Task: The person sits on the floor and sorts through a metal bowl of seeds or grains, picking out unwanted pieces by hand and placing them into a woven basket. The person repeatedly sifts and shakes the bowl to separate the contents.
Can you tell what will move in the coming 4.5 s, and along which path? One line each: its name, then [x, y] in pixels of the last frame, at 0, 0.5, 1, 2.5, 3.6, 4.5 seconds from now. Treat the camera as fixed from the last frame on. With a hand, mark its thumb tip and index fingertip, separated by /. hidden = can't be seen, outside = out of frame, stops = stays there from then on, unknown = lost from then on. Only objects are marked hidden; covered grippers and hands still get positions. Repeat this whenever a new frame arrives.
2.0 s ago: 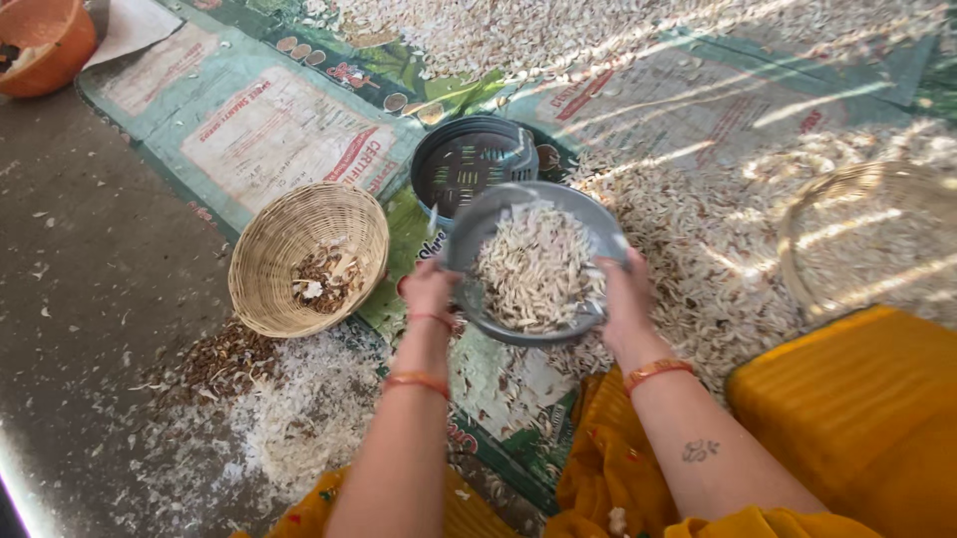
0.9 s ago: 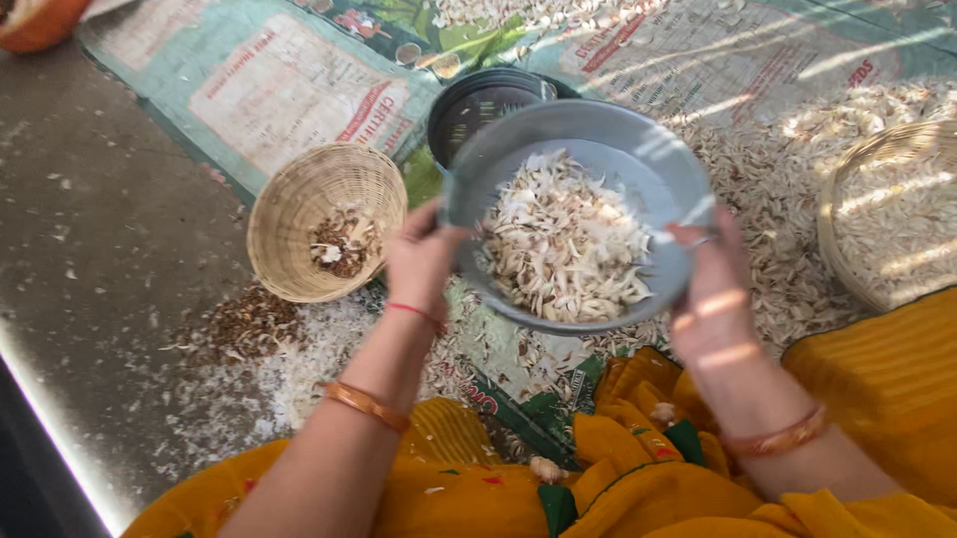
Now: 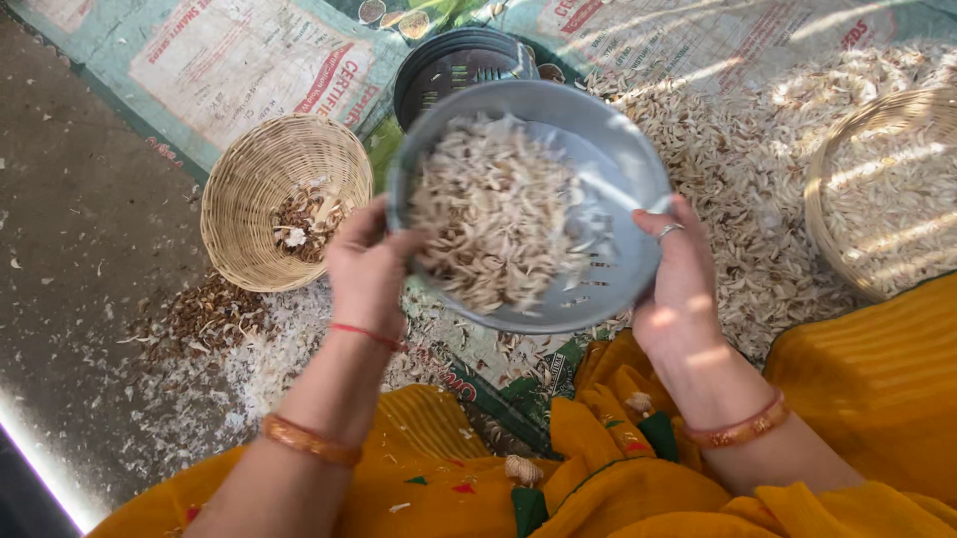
grey metal sieve bowl of seeds: [528, 206] [475, 207] [524, 205] [475, 209] [653, 165] [694, 145]
left hand: [412, 241]/[401, 200] [364, 227]/[356, 189] [401, 241]/[387, 200] [367, 230]/[364, 194] [425, 262]/[398, 254] [602, 218]/[565, 190]
right hand: [636, 216]/[643, 195] [594, 238]/[589, 205] [634, 214]/[643, 196] [600, 238]/[596, 191] [752, 183]/[754, 158] [801, 175]/[817, 152]

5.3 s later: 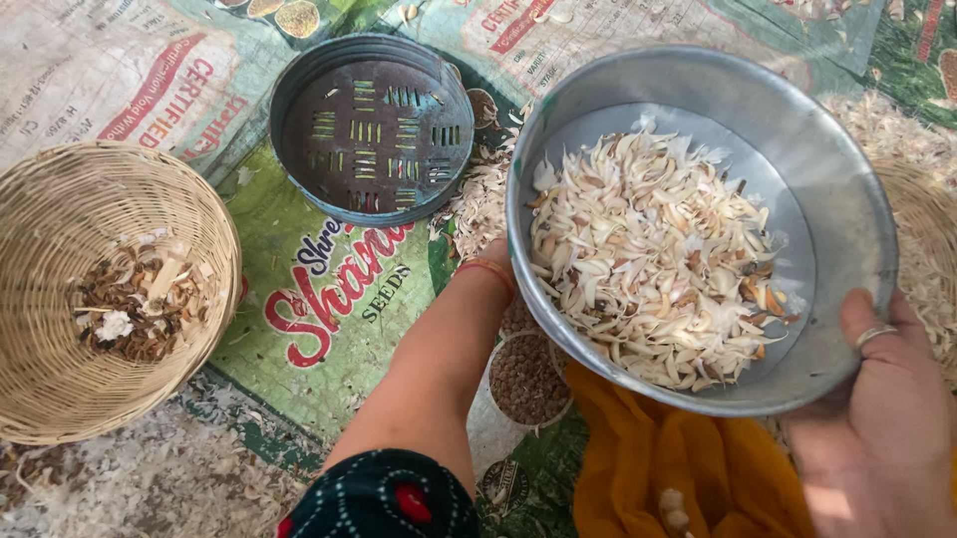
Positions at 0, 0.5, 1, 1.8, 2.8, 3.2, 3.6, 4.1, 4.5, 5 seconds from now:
grey metal sieve bowl of seeds: [701, 232] [677, 250] [655, 297] [563, 277] [516, 314] [499, 345] [531, 382] stops
left hand: [583, 339]/[613, 314] [563, 451]/[573, 422] [585, 246]/[544, 194] [523, 471]/[484, 415] [266, 485]/[263, 478] [429, 509]/[424, 493] [333, 514]/[339, 500] outside/[343, 530] [341, 525]/[342, 520] [369, 519]/[364, 509]
right hand: [863, 297]/[856, 262] [826, 306]/[838, 290] [785, 341]/[781, 314] [678, 342]/[662, 313] [649, 356]/[656, 319] [603, 358]/[621, 333] [596, 384]/[622, 347] outside outside outside

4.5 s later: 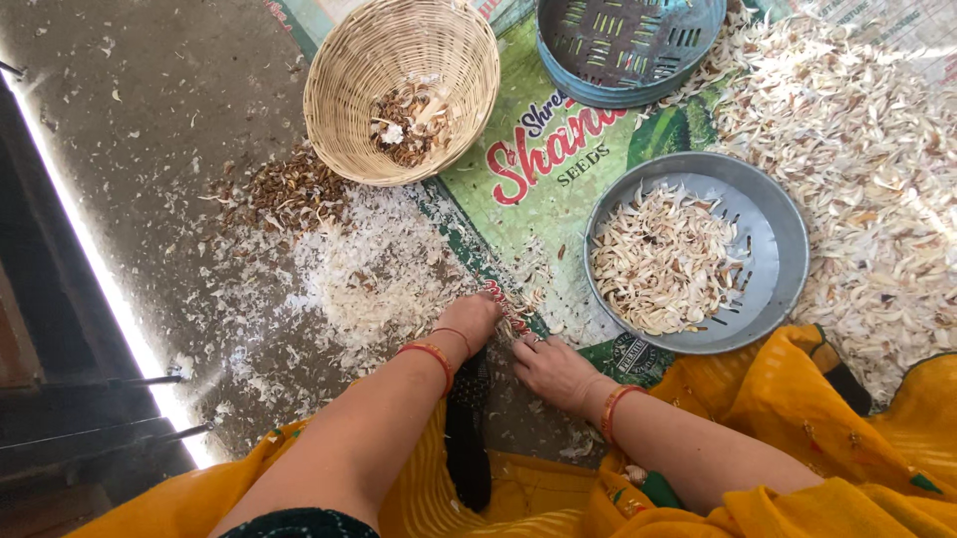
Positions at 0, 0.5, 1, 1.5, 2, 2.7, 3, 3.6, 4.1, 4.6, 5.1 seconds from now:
grey metal sieve bowl of seeds: [697, 251] [697, 251] [697, 251] [697, 251] [697, 251] [714, 238] [718, 216] [763, 200] [714, 190] [710, 197] [710, 197]
left hand: [487, 321]/[489, 319] [510, 321]/[509, 313] [530, 298]/[525, 291] [520, 277]/[516, 272] [513, 294]/[518, 289] [624, 203]/[612, 174] [614, 221]/[595, 176] [587, 198]/[546, 118] [584, 159]/[531, 88] [583, 160]/[531, 93] [584, 160]/[535, 99]
right hand: [532, 377]/[530, 369] [546, 368]/[529, 354] [574, 337]/[561, 322] [559, 338]/[544, 324] [547, 365]/[542, 358] [700, 237]/[712, 202] [824, 223]/[849, 216] outside [913, 251]/outside [902, 254]/[938, 177] [900, 248]/[933, 173]

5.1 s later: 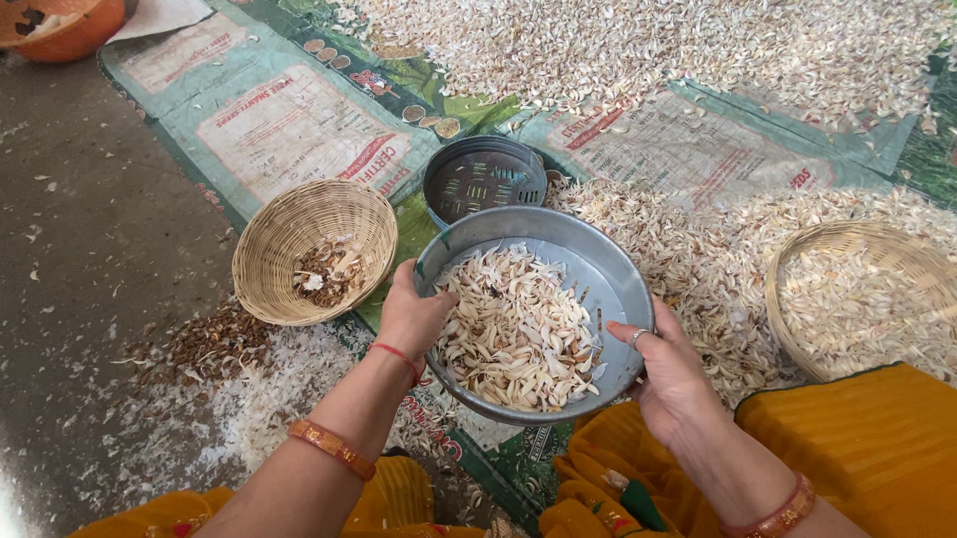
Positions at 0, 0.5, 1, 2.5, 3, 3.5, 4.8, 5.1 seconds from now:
grey metal sieve bowl of seeds: [534, 314] [531, 313] [529, 315] [533, 316] [521, 316] [545, 299] [483, 299] [499, 297]
left hand: [453, 295]/[419, 260] [451, 297]/[414, 260] [450, 298]/[411, 263] [454, 300]/[416, 267] [441, 298]/[413, 271] [462, 306]/[438, 261] [413, 298]/[404, 258] [421, 302]/[411, 260]
right hand: [613, 326]/[625, 290] [609, 324]/[621, 287] [607, 325]/[619, 287] [612, 320]/[621, 287] [612, 319]/[628, 287] [630, 299]/[629, 270] [586, 316]/[585, 288] [585, 317]/[586, 289]

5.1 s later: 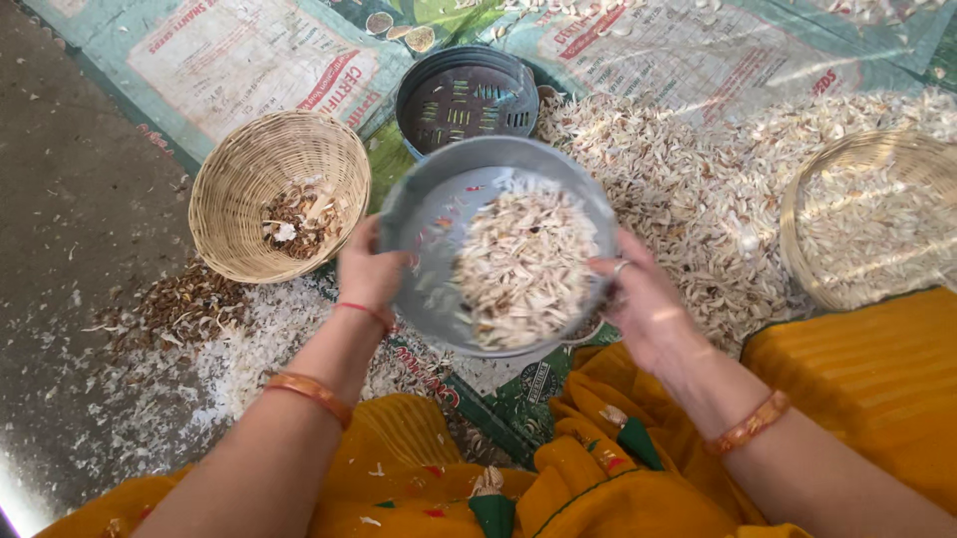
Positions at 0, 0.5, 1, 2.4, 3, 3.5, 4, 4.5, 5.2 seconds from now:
grey metal sieve bowl of seeds: [498, 245] [502, 249] [535, 253] [560, 243] [541, 248] [491, 250] [526, 245] stops
left hand: [413, 257]/[398, 210] [416, 268]/[389, 224] [443, 266]/[432, 230] [455, 262]/[450, 218] [452, 265]/[441, 232] [407, 254]/[389, 218] [437, 258]/[428, 223] [438, 257]/[430, 227] [425, 263]/[417, 230]
right hand: [595, 265]/[594, 233] [605, 252]/[600, 231] [609, 254]/[610, 228] [635, 249]/[638, 237] [621, 241]/[621, 216] [592, 260]/[590, 223] [621, 250]/[616, 229] [609, 260]/[608, 230] [607, 265]/[611, 228]

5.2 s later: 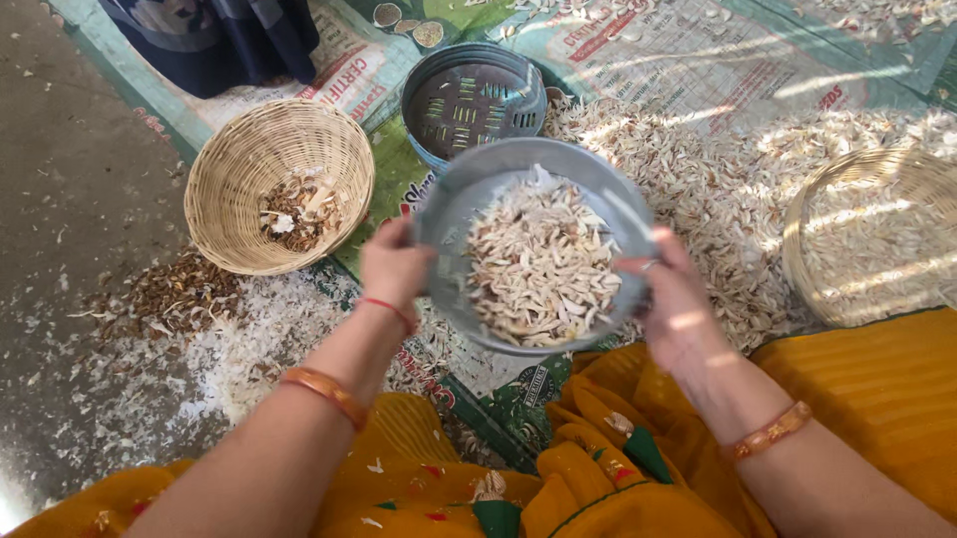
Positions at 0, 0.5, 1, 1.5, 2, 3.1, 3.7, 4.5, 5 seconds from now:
grey metal sieve bowl of seeds: [534, 245] [509, 247] [563, 260] [501, 240] [518, 262] [494, 298] [502, 286] [481, 305] [493, 295]
left hand: [430, 254]/[423, 220] [420, 248]/[395, 209] [465, 270]/[457, 233] [405, 245]/[407, 202] [483, 243]/[464, 191] [507, 210]/[498, 227] [501, 261]/[501, 231] [531, 298]/[541, 269] [495, 196]/[485, 212]
right hand: [620, 264]/[624, 226] [620, 261]/[614, 229] [631, 263]/[630, 238] [620, 262]/[621, 241] [632, 259]/[645, 232] [612, 272]/[618, 245] [616, 271]/[622, 246] [601, 276]/[611, 246] [610, 275]/[612, 247]

